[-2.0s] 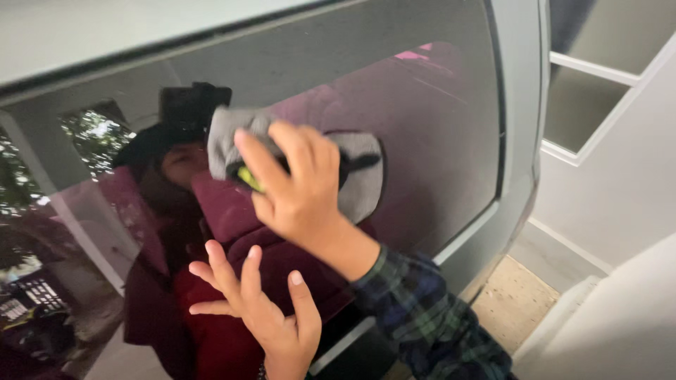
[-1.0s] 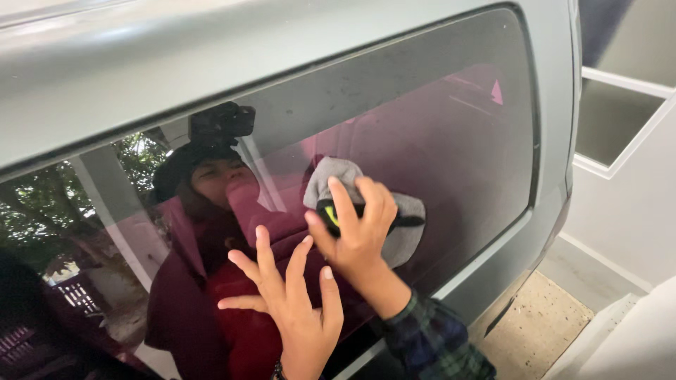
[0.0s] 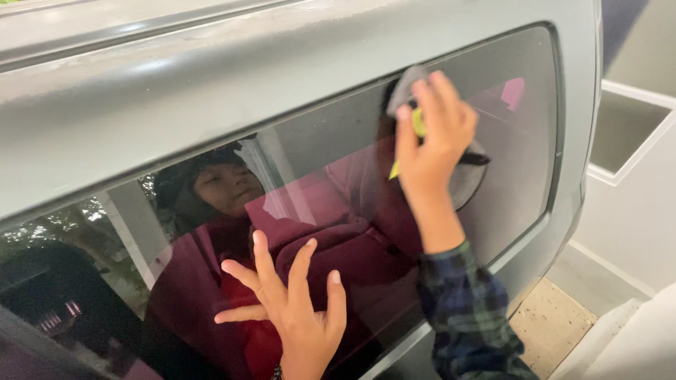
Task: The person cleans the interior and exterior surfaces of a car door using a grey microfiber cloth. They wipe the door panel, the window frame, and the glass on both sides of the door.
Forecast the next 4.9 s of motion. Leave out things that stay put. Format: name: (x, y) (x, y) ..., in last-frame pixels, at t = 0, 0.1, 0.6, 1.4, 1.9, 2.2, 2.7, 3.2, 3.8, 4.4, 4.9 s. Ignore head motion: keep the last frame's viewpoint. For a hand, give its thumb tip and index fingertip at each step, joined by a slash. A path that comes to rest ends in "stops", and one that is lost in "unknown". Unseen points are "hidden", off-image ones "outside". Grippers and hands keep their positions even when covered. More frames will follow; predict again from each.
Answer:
grey and yellow microfiber cloth: (433, 135) (455, 125) (445, 139) (395, 172) (328, 265) (401, 204) (378, 282) (392, 276) (399, 245) (367, 291) (446, 211)
left hand: (335, 274)/(311, 243) (338, 273)/(313, 242) (359, 294)/(293, 242) (296, 324)/(251, 283) (297, 343)/(262, 300) (298, 334)/(240, 302) (302, 325)/(222, 311) (300, 332)/(235, 322) (299, 339)/(243, 321) (295, 336)/(253, 321) (291, 336)/(251, 327)
right hand: (405, 110)/(418, 88) (434, 92)/(449, 73) (424, 109)/(442, 86) (364, 148)/(379, 126) (299, 261)/(300, 244) (388, 190)/(404, 172) (354, 278)/(360, 264) (379, 272)/(392, 259) (388, 241)/(398, 228) (342, 289)/(349, 274) (439, 198)/(454, 184)

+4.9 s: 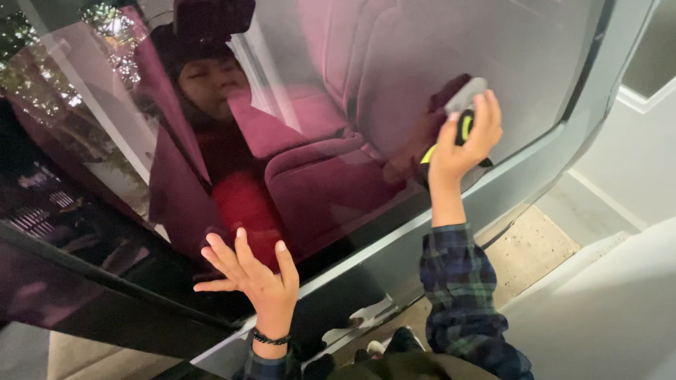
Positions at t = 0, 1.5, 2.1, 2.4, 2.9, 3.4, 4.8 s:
grey and yellow microfiber cloth: (461, 129) (388, 180) (451, 172) (390, 214) (403, 202) (319, 264) (361, 292)
left hand: (280, 243)/(239, 231) (282, 239)/(224, 235) (282, 236)/(224, 233) (285, 239)/(226, 233) (237, 284)/(207, 272) (218, 295)/(177, 291) (258, 322)/(200, 310)
right hand: (456, 114)/(478, 97) (363, 174)/(383, 156) (449, 159)/(473, 147) (372, 209)/(389, 195) (399, 195)/(418, 181) (294, 272)/(300, 254) (348, 305)/(349, 286)

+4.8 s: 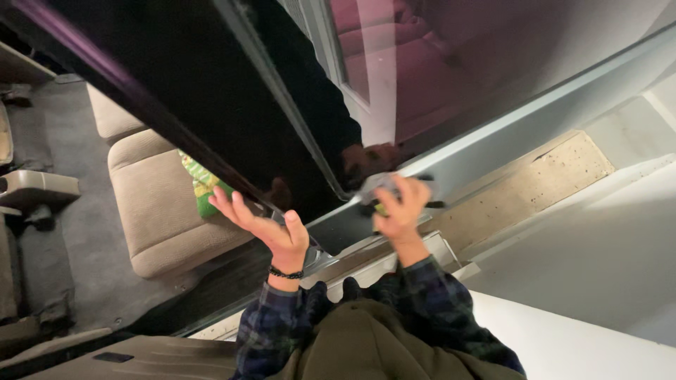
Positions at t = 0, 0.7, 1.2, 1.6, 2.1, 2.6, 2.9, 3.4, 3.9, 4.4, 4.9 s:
grey and yellow microfiber cloth: (391, 198) (376, 208) (441, 165) (486, 146) (548, 114) (646, 66) (645, 51) (612, 83) (550, 121) (485, 155) (412, 208)
left hand: (290, 211)/(232, 194) (316, 213)/(268, 189) (365, 217)/(338, 187) (393, 191)/(368, 167) (438, 174)/(415, 150) (468, 159)/(446, 136) (528, 132)/(531, 108) (527, 137)/(529, 117) (502, 161)/(508, 144) (451, 188)/(459, 174) (369, 235)/(372, 222)
right hand: (376, 210)/(379, 191) (366, 211)/(371, 189) (450, 146)/(456, 134) (496, 124)/(505, 114) (570, 88)/(585, 74) outside (667, 28)/outside (628, 60)/(640, 37) (556, 105)/(564, 85) (491, 144)/(497, 125) (413, 198)/(414, 180)

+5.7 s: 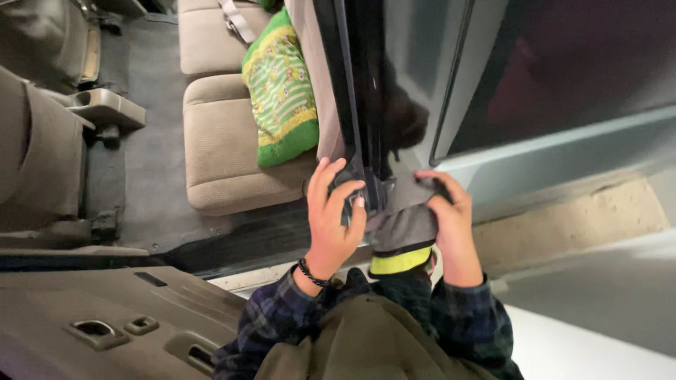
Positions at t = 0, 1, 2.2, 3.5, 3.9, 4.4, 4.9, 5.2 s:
grey and yellow microfiber cloth: (407, 216) (494, 199) (561, 221) (401, 153) (407, 128) (404, 78) (404, 115) (408, 137)
left hand: (357, 199)/(357, 184) (438, 217)/(437, 207) (538, 262)/(539, 198) (364, 149)/(349, 118) (410, 146)/(371, 104) (394, 111)/(348, 56) (380, 129)/(355, 90) (391, 156)/(379, 120)
right hand: (429, 204)/(420, 177) (526, 194)/(545, 170) (584, 219)/(594, 204) (466, 170)/(476, 154) (414, 155)/(466, 145) (399, 102)/(482, 75) (397, 142)/(460, 127) (409, 167)/(450, 151)

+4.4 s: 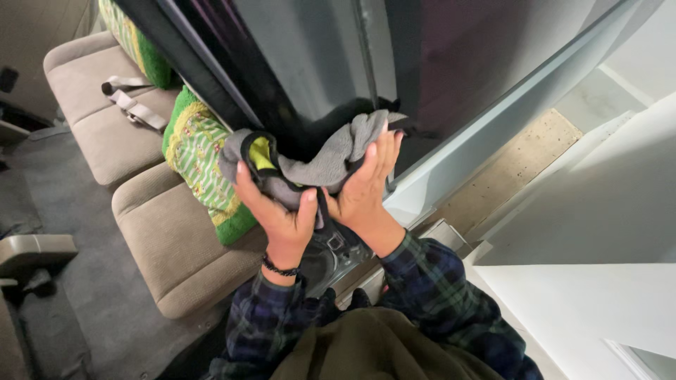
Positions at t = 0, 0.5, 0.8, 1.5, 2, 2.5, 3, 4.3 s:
grey and yellow microfiber cloth: (306, 164) (328, 179) (344, 188) (308, 140) (297, 102) (306, 117) (327, 174) outside
left hand: (313, 190)/(242, 165) (310, 204)/(268, 180) (334, 217)/(306, 191) (296, 173)/(254, 149) (265, 145)/(229, 118) (282, 150)/(242, 126) (312, 197)/(282, 174) (252, 117)/(199, 84)
right hand: (313, 185)/(375, 143) (335, 198)/(385, 169) (358, 206)/(388, 182) (323, 152)/(370, 112) (278, 124)/(349, 55) (294, 139)/(364, 89) (327, 189)/(361, 160) (218, 15)/outside

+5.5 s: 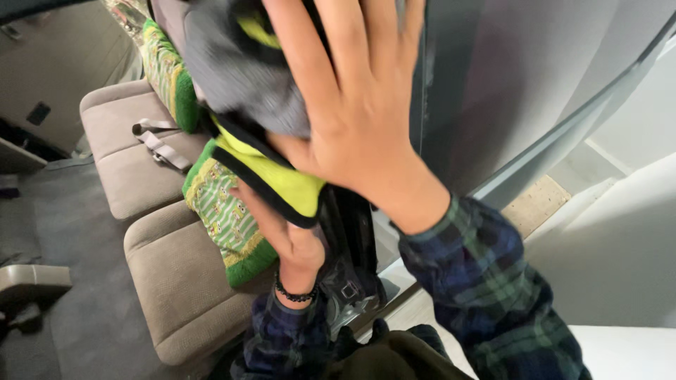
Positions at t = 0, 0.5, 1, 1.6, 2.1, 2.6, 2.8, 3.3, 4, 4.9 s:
grey and yellow microfiber cloth: (269, 95) (339, 162) (347, 215) (365, 268) (390, 299) (375, 325) (383, 325) (415, 331) outside outside
left hand: (294, 218)/(244, 167) (333, 236)/(286, 200) (338, 262)/(303, 230) (369, 300)/(319, 277) (381, 343)/(344, 319) (371, 378)/(337, 356) outside/(346, 360) outside/(402, 376) outside unknown
right hand: (263, 109)/(282, 4) (306, 186)/(363, 139) (330, 235)/(384, 207) (360, 278)/(397, 263) (391, 312)/(435, 270) (389, 326)/(402, 297) (396, 323)/(427, 291) (407, 323)/(458, 276) (419, 377)/(407, 346) outside

